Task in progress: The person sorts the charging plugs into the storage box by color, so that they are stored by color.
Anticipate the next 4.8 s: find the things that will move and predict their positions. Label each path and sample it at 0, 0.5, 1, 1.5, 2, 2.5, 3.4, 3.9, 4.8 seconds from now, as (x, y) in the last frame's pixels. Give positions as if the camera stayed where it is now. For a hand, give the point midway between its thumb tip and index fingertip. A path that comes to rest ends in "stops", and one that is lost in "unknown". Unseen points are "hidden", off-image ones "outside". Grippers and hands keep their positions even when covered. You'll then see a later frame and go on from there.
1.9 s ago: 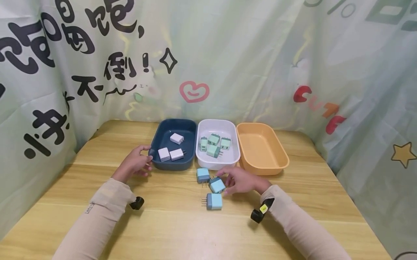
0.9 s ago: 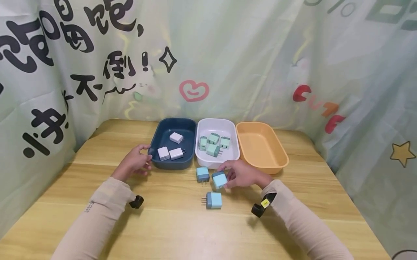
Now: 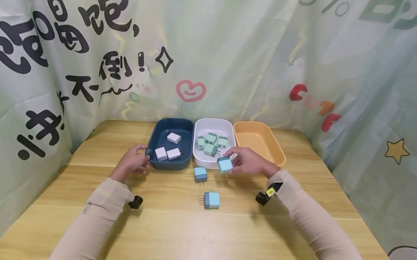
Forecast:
blue charging plug: (225, 165) (231, 157) (239, 149) (245, 145) (249, 142) (251, 142) (246, 147) stops
right hand: (230, 166) (237, 159) (245, 152) (250, 146) (254, 144) (257, 144) (260, 143) (255, 150) (231, 183)

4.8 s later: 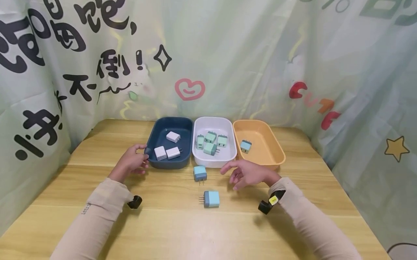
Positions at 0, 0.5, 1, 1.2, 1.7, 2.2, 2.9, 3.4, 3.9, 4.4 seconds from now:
blue charging plug: (211, 199) (211, 199) (209, 201) (208, 201) (210, 194) (214, 183) (226, 168) (239, 157) (247, 151) (252, 147)
right hand: (231, 182) (218, 195) (213, 202) (214, 201) (215, 195) (220, 184) (233, 169) (247, 159) (254, 153) (259, 150)

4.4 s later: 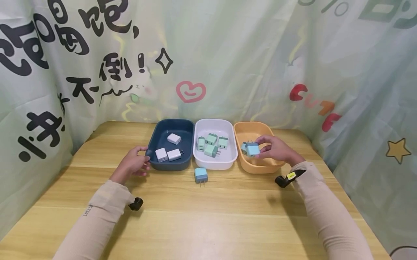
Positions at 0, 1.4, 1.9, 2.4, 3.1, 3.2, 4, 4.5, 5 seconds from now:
blue charging plug: (253, 149) (260, 145) (259, 146) (263, 156) stops
right hand: (260, 151) (267, 147) (268, 147) (266, 148) (249, 157) (246, 158) (220, 178) (208, 180) (206, 181)

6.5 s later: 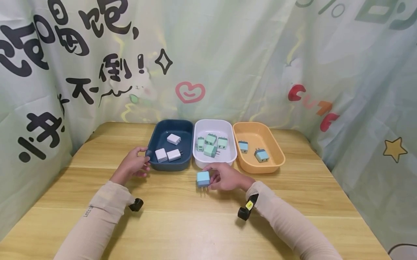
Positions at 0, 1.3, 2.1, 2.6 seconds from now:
blue charging plug: (203, 179) (237, 145) (250, 138) hidden
right hand: (209, 182) (243, 147) (257, 141) unknown

